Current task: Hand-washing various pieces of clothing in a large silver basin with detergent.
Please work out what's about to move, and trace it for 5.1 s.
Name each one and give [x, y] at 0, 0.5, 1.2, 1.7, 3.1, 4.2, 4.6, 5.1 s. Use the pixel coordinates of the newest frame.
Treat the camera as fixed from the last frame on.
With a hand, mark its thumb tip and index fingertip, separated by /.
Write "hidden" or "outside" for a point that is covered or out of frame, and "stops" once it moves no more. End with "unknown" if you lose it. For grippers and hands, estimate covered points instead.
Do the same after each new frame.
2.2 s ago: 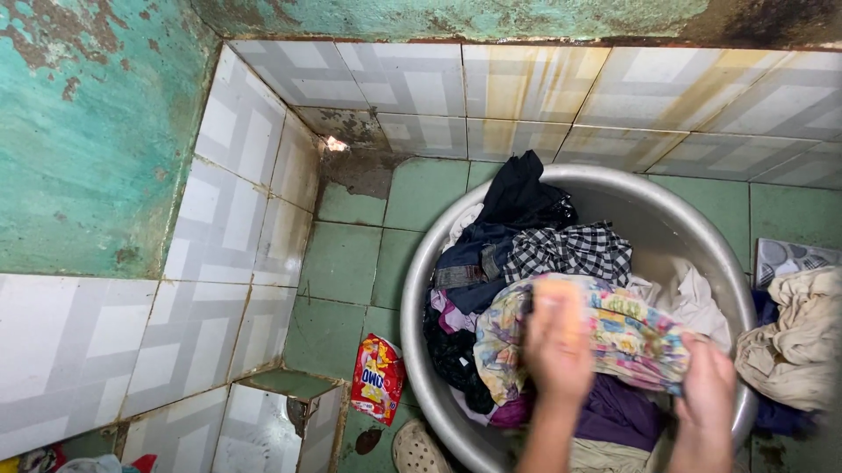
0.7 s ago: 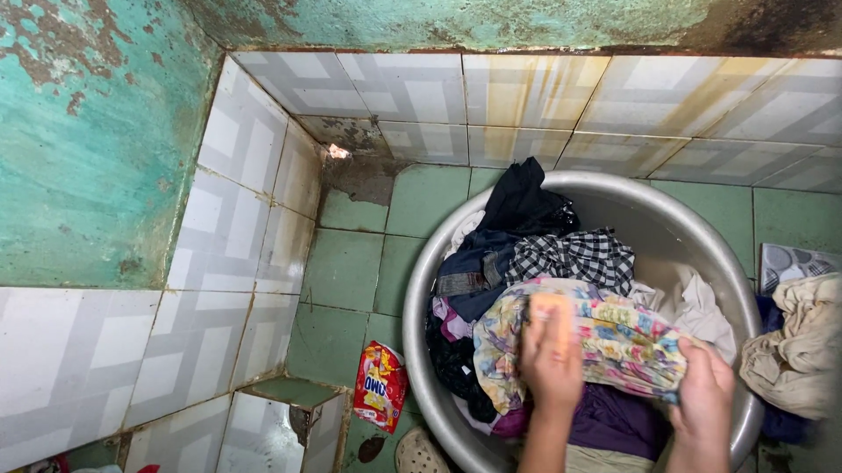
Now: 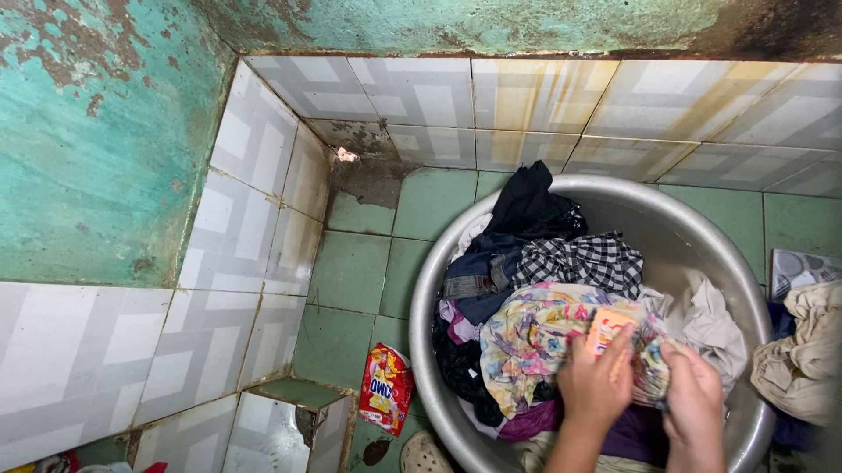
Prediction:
colorful floral garment: [563, 342] [557, 337] [599, 345] [602, 345] [557, 335] [551, 336] [585, 338] [608, 343]
orange scrub brush: [608, 338] [607, 339] [511, 319] [537, 323] [604, 340] [599, 337] [532, 322] [497, 318]
left hand: [618, 355]/[616, 327] [614, 353]/[611, 323] [532, 323]/[516, 299] [553, 332]/[545, 303] [620, 359]/[616, 326] [608, 350]/[605, 318] [566, 332]/[552, 305] [524, 322]/[508, 297]
right hand: [677, 346]/[663, 339] [670, 343]/[655, 338] [709, 346]/[695, 339] [717, 355]/[701, 347] [652, 342]/[641, 335] [645, 335]/[632, 327] [683, 337]/[668, 331] [713, 347]/[700, 337]

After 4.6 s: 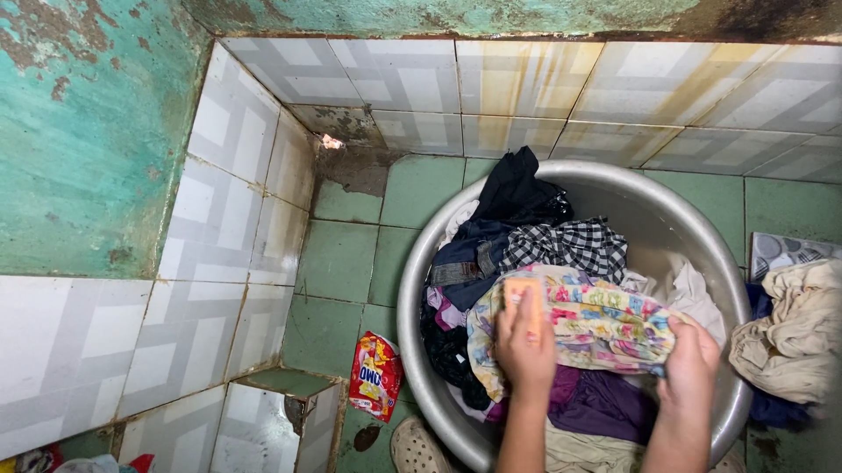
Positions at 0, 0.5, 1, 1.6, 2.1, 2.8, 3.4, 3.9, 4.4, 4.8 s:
colorful floral garment: [576, 323] [599, 328] [594, 328] [581, 327] [589, 329] [544, 321] [551, 323] [616, 334] [659, 382] [597, 341]
orange scrub brush: [524, 309] [489, 306] [507, 306] [506, 313] [506, 308] [592, 318] [609, 321] [450, 292] [425, 300] [425, 300]
left hand: [557, 318]/[543, 291] [516, 309]/[499, 284] [535, 314]/[527, 287] [538, 318]/[527, 291] [539, 313]/[526, 288] [596, 331]/[592, 303] [608, 331]/[611, 307] [480, 307]/[448, 272] [560, 355]/[536, 311] [529, 349]/[565, 306]
right hand: [672, 319]/[658, 315] [702, 329]/[689, 319] [698, 332]/[684, 321] [677, 327]/[664, 320] [690, 330]/[680, 318] [651, 322]/[641, 318] [667, 326]/[658, 319] [755, 349]/[736, 335] unknown

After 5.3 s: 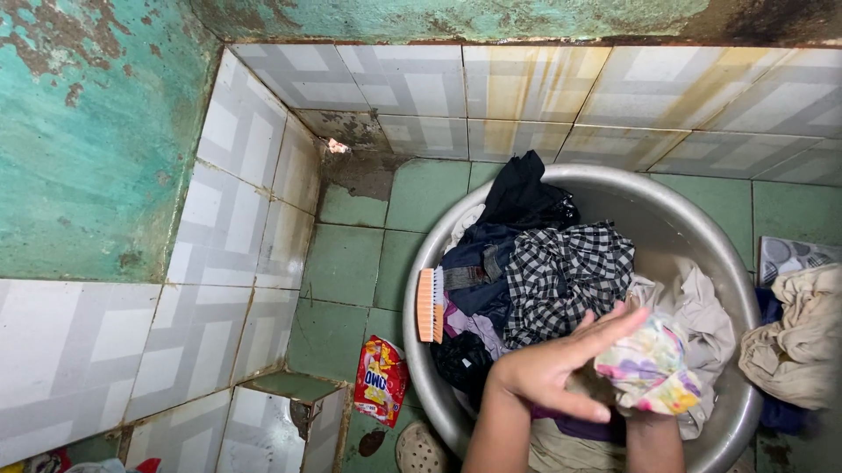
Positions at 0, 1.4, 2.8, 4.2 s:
colorful floral garment: [645, 363] [638, 332] [613, 337] [574, 347]
left hand: [627, 405]/[644, 311] [606, 341]/[594, 320] [596, 317]/[591, 324] [541, 309]/[551, 324]
right hand: [661, 368]/[643, 316] [715, 370]/[659, 303] [664, 309]/[654, 342] [589, 327]/[583, 340]

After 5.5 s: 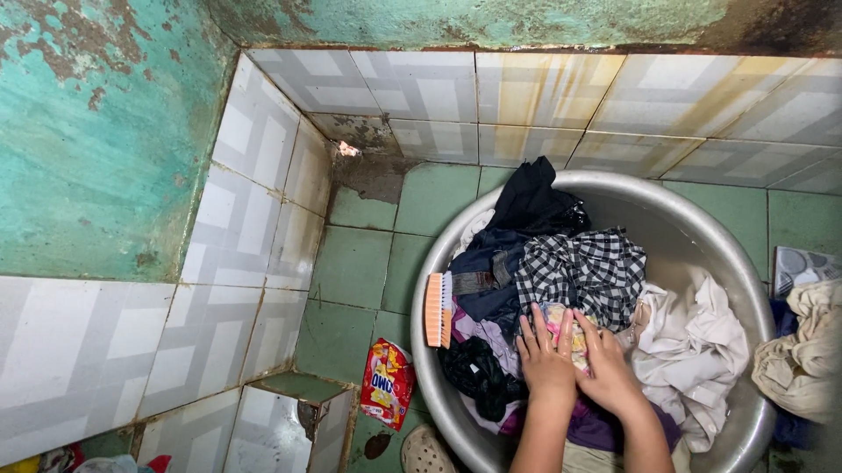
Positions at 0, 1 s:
colorful floral garment: [568, 335] [721, 361]
left hand: [568, 356]/[567, 306] [653, 393]/[641, 287]
right hand: [573, 368]/[579, 309] [790, 372]/[780, 353]

